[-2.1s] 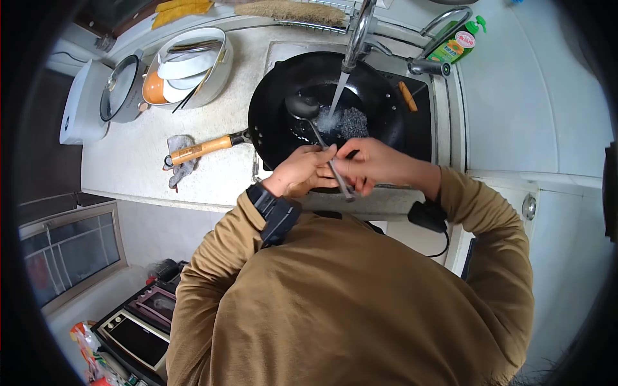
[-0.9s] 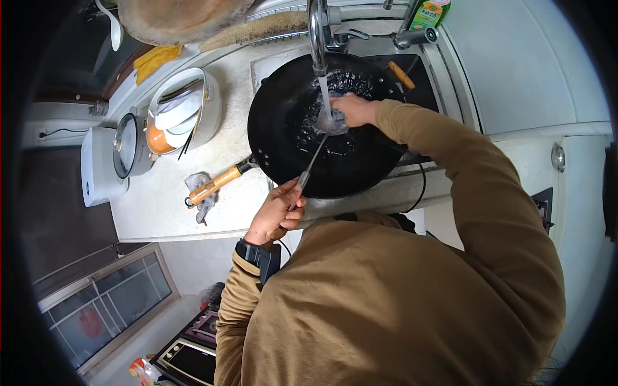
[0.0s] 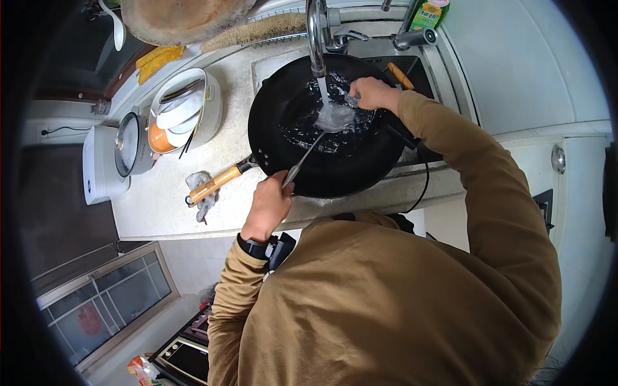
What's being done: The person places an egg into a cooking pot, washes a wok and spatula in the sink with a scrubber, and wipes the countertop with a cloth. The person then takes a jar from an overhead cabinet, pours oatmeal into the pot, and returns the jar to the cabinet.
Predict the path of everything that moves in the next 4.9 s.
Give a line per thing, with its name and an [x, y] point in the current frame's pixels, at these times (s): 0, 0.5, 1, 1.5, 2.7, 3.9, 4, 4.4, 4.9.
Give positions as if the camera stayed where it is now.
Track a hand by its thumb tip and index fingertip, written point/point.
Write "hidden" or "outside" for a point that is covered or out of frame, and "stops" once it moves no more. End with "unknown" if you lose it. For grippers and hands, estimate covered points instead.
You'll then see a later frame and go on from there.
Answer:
metal spatula: [315, 145] [303, 140] [305, 139] [297, 142] [258, 121] [233, 128] [229, 128] [225, 127] [224, 130]
steel wool scrubber: [352, 98] [318, 114] [315, 109] [352, 115] [352, 115] [360, 165] [335, 181] [281, 142] [319, 106]
left hand: [291, 183]/[285, 172] [274, 177]/[284, 174] [279, 175]/[288, 175] [275, 192]/[273, 172] [232, 183]/[221, 183] [215, 188]/[208, 180] stops
right hand: [363, 103]/[355, 97] [326, 121]/[311, 105] [328, 115]/[310, 104] [355, 90]/[352, 86] [354, 84]/[345, 63] [365, 174]/[356, 165] [339, 187]/[328, 180] [287, 152]/[268, 144] [330, 108]/[315, 109]

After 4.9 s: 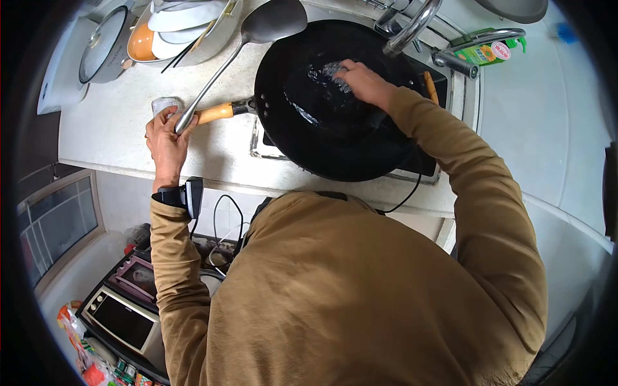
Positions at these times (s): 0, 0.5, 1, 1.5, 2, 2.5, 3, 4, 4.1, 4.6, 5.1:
steel wool scrubber: [338, 75] [374, 129] [280, 98] [374, 38] [322, 134] [335, 55] [335, 121] [359, 86] [377, 91] [333, 159] [329, 37]
right hand: [352, 83]/[337, 77] [385, 150]/[368, 136] [289, 117]/[274, 97] [376, 54]/[377, 42] [337, 151]/[318, 131] [341, 74]/[334, 61] [347, 134]/[331, 119] [370, 94]/[365, 93] [389, 102]/[382, 100] [349, 170]/[326, 154] [330, 48]/[323, 33]

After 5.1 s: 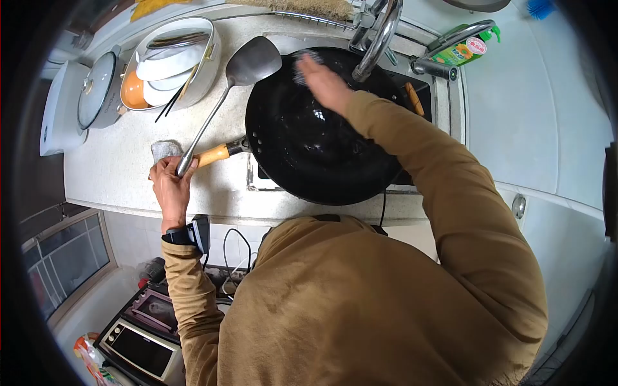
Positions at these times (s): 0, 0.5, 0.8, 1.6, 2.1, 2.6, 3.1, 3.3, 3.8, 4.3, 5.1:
black wok with wooden handles: [327, 125] [330, 124] [329, 125] [328, 126] [327, 127] [325, 125] [326, 126] [330, 126] [336, 126] [348, 148] [380, 178]
metal spatula: [222, 99] [223, 101] [225, 103] [225, 102] [228, 102] [228, 103] [237, 111] [249, 115] [266, 128] [279, 132] [301, 138]
steel wool scrubber: [306, 66] [341, 142] [342, 134] [355, 142] outside outside [347, 6] stops
left hand: [195, 164]/[187, 159] [196, 164]/[183, 162] [197, 165]/[185, 162] [197, 165]/[187, 162] [197, 166]/[187, 162] [195, 166]/[187, 160] [199, 168]/[192, 160] [200, 169]/[196, 156] [217, 166]/[218, 148] [222, 172]/[221, 154] [230, 175]/[232, 169]
right hand: [309, 77]/[299, 63] [350, 149]/[334, 142] [356, 138]/[339, 130] [364, 149]/[356, 141] outside [334, 1]/outside outside [434, 66]/[439, 78] [416, 84]/[408, 95] [431, 105]/[425, 101] [474, 164]/[467, 156]

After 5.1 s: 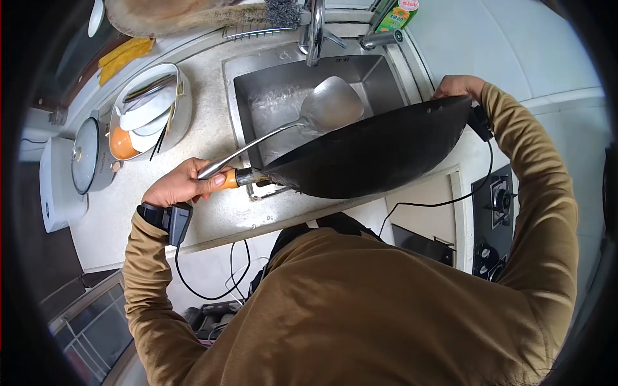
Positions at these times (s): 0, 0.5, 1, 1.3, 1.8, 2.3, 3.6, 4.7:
black wok with wooden handles: [367, 150] [312, 133] [302, 120] stops
metal spatula: [280, 130] [250, 132] [245, 125] [241, 124] [242, 125] [248, 132] [273, 119] [239, 118]
left hand: [228, 180]/[229, 178] [208, 187]/[202, 178] [209, 177]/[202, 166] [208, 176]/[200, 169] [210, 175]/[202, 167] [210, 174]/[202, 163] [249, 134]/[236, 138] [214, 177]/[196, 177]
right hand: [449, 107]/[439, 103] [377, 73]/[373, 72] [366, 66]/[361, 67] [346, 46]/[344, 51] [314, 72]/[310, 78] [288, 63]/[280, 84] [298, 63]/[289, 83] [352, 75]/[369, 63]

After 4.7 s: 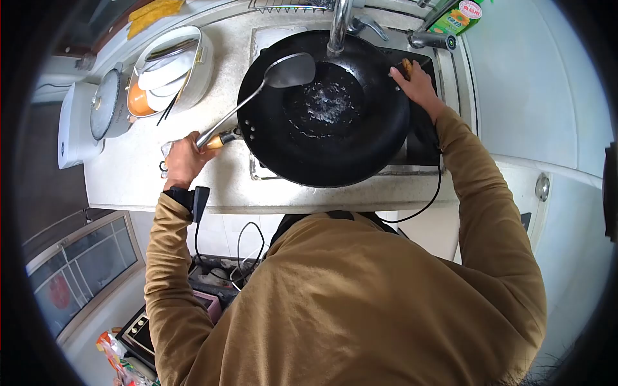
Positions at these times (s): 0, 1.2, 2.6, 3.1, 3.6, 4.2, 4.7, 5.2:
black wok with wooden handles: [323, 108] [374, 179] [525, 258] stops
metal spatula: [254, 95] [292, 122] [542, 250] [541, 248] [532, 245] [530, 251] hidden hidden
gray cloth with reddish trim: [168, 151] [168, 151] [168, 151] [168, 151] [168, 151] [168, 151] [168, 151] [178, 166]
left hand: [217, 151]/[199, 147] [239, 178]/[226, 167] [522, 227]/[527, 220] [529, 225]/[531, 221] [529, 223]/[527, 218] [533, 234]/[536, 221] [300, 154]/[270, 120] [201, 162]/[179, 148]
right hand: [388, 71]/[413, 62] [458, 151]/[469, 147] [527, 278]/[532, 278] [528, 275]/[532, 273] [527, 275]/[529, 271] [539, 273]/[548, 270] [486, 255]/[492, 238] [356, 244]/[350, 222]

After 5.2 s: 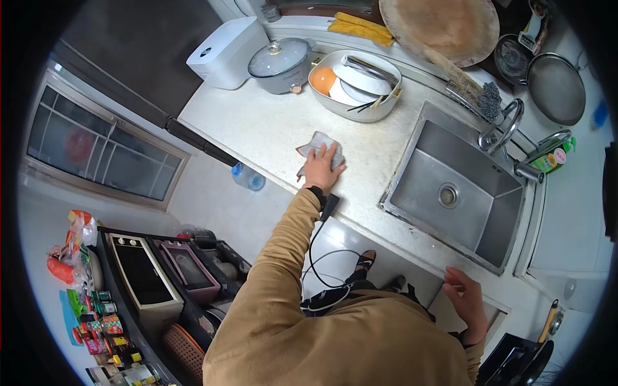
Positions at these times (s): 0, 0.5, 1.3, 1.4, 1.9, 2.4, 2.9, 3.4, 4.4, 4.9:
gray cloth with reddish trim: [320, 154] [337, 166] [325, 155] [325, 157] [327, 159] [326, 159] [323, 158] [323, 158] [242, 117] [256, 107]
glass pot lid: [279, 57] [279, 57] [277, 41] [277, 44] [275, 48] [236, 89] [215, 116] [212, 116] stops
left hand: [344, 166]/[334, 142] [282, 68]/[275, 63] [275, 33]/[270, 29] [277, 35]/[272, 30] [277, 40]/[272, 36] [234, 83]/[235, 76] [216, 111]/[215, 106] [211, 112]/[211, 107] [245, 125]/[250, 119] [269, 120]/[258, 101]
right hand: [446, 288]/[449, 269] [429, 248]/[430, 233] [331, 169]/[339, 148] [331, 170]/[339, 150] [325, 179]/[332, 158] [328, 172]/[336, 157] [325, 172]/[335, 155] [324, 169]/[334, 154] [268, 119]/[273, 118] [291, 146]/[295, 143]

